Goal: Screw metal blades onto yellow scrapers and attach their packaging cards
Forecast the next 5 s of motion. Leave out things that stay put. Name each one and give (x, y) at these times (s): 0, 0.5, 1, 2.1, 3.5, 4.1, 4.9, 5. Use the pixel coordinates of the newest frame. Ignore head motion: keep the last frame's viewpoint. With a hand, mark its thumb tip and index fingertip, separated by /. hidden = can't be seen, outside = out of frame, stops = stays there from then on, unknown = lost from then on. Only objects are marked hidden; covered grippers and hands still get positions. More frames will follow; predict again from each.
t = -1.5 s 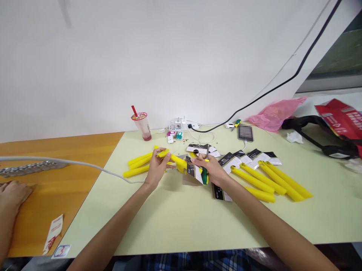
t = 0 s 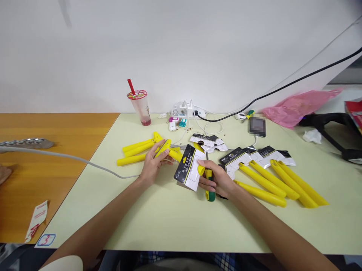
yellow scraper: (179, 157) (179, 157) (180, 160) (198, 185) (192, 184) (192, 181) (201, 189) (207, 196)
black and white packaging card: (189, 167) (188, 166) (187, 171) (183, 169) (177, 154) (179, 155) (182, 164) (186, 171)
left hand: (171, 149)/(167, 140) (168, 146)/(163, 137) (170, 149)/(166, 139) (174, 153)/(184, 150) (170, 153)/(170, 148) (165, 146)/(175, 146) (181, 162)/(182, 149) (188, 171)/(188, 158)
right hand: (196, 161)/(202, 178) (192, 161)/(197, 176) (192, 171)/(194, 180) (187, 168)/(188, 183) (188, 176)/(182, 180) (181, 180)/(182, 168) (185, 181)/(190, 183) (194, 185)/(195, 190)

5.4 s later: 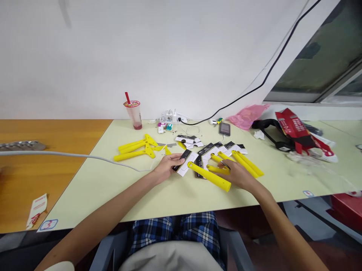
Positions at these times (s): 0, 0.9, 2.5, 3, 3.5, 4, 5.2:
yellow scraper: (204, 172) (219, 172) stops
black and white packaging card: (186, 162) (205, 160) (198, 156) stops
yellow scraper: (135, 154) (135, 154) (135, 154) (134, 154) (137, 154) (145, 148) (152, 159)
left hand: (186, 160)/(186, 155) (209, 160)/(204, 154) unknown
right hand: (216, 172)/(218, 168) (221, 165)/(227, 166) (148, 161)/(146, 149) (143, 155)/(144, 144) (149, 156)/(149, 146) (150, 153)/(153, 147) (166, 159)/(172, 153)

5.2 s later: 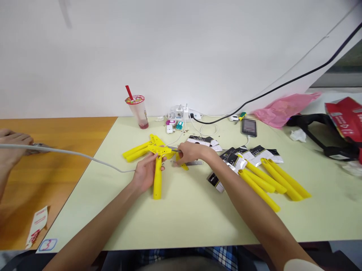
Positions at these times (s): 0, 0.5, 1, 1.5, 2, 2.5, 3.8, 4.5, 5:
green and yellow screwdriver: (179, 151) (178, 153) (180, 154) (199, 171) (197, 171) (197, 171) (194, 155) (196, 135) (187, 146)
yellow scraper: (158, 170) (157, 174) (157, 176) (175, 189) (174, 190) (173, 190) (168, 182) (168, 186) (169, 190)
yellow scraper clamp plate: hidden hidden hidden (179, 154) (177, 153) (174, 165) hidden hidden hidden
metal blade: hidden hidden hidden hidden hidden hidden (191, 163) (186, 145) (179, 157)
left hand: (159, 153)/(159, 152) (160, 154)/(164, 149) (160, 156)/(163, 153) (174, 167)/(181, 164) (173, 165)/(180, 164) (178, 167)/(181, 164) (170, 160)/(168, 157) (171, 161)/(171, 158) (176, 166)/(178, 163)
right hand: (175, 167)/(182, 160) (176, 167)/(183, 161) (180, 157)/(185, 160) (183, 155)/(191, 159) (182, 152)/(188, 161) (178, 158)/(183, 163) (186, 164)/(187, 161) (178, 143)/(183, 141) (173, 153)/(178, 154)

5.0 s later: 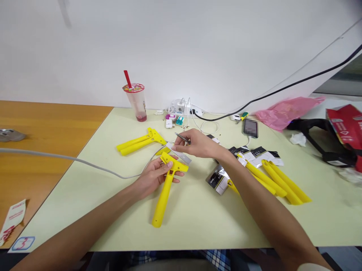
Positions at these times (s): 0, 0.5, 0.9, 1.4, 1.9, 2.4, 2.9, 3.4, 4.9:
green and yellow screwdriver: (188, 142) (184, 145) (183, 147) (184, 149) (186, 151) (188, 153) (189, 154) (188, 153) (189, 149)
yellow scraper: (166, 187) (165, 188) (166, 187) (166, 188) (167, 189) (168, 191) (167, 191) (168, 191) (155, 169)
metal blade: (179, 153) (177, 156) (179, 160) (176, 159) hidden hidden hidden (187, 165) (162, 143)
left hand: (175, 162)/(177, 159) (176, 163)/(179, 164) (175, 163)/(179, 164) (175, 163)/(178, 164) (176, 164)/(180, 165) (178, 167)/(179, 168) (178, 167)/(180, 164) (178, 165)/(180, 165) (161, 148)/(165, 151)
right hand: (173, 148)/(178, 149) (169, 152)/(175, 153) (168, 156)/(177, 156) (169, 157)/(178, 159) (173, 160)/(178, 160) (175, 163)/(180, 164) (174, 167)/(186, 162) (173, 165)/(179, 164) (185, 158)/(184, 156)

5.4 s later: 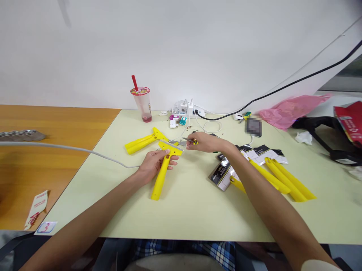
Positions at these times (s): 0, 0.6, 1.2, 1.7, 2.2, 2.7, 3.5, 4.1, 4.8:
green and yellow screwdriver: (194, 142) (187, 147) (186, 146) (186, 146) (188, 144) (197, 140) (198, 145) (196, 146) (197, 143)
right hand: (187, 148)/(190, 149) (178, 152)/(178, 154) (177, 152)/(179, 153) (176, 151)/(180, 152) (177, 148)/(180, 147) (191, 146)/(187, 139) (198, 151)/(192, 149) (195, 151)/(190, 151) (196, 147)/(192, 147)

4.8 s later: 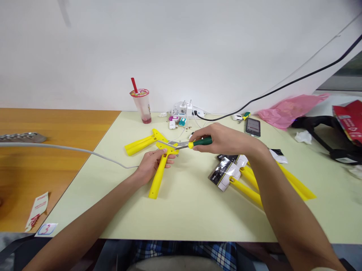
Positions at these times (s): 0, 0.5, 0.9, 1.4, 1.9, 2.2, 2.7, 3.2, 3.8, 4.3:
green and yellow screwdriver: (196, 143) (194, 145) (194, 143) (197, 135) (187, 141) (184, 143) (189, 139) (194, 136) (185, 139) (184, 140)
yellow scraper: (160, 169) (161, 170) (160, 171) (158, 166) (157, 165) (156, 164) (157, 165) (162, 173) stops
metal blade: (168, 145) (168, 145) (169, 146) (164, 141) (163, 141) (161, 139) (163, 141) (175, 152) (177, 155) (178, 155)
left hand: (167, 150)/(171, 153) (169, 151)/(171, 154) (169, 151)/(171, 154) (163, 146)/(166, 148) (162, 145)/(164, 146) (160, 144)/(164, 146) (162, 145)/(165, 147) (173, 155)/(176, 158) (176, 158)/(177, 162) (176, 159)/(178, 163)
right hand: (195, 148)/(191, 147) (194, 150)/(189, 149) (193, 149)/(188, 148) (194, 140)/(195, 139) (189, 145)/(185, 140) (184, 147)/(182, 143) (191, 143)/(188, 138) (195, 139)/(192, 134) (185, 143)/(181, 139) (184, 144)/(183, 139)

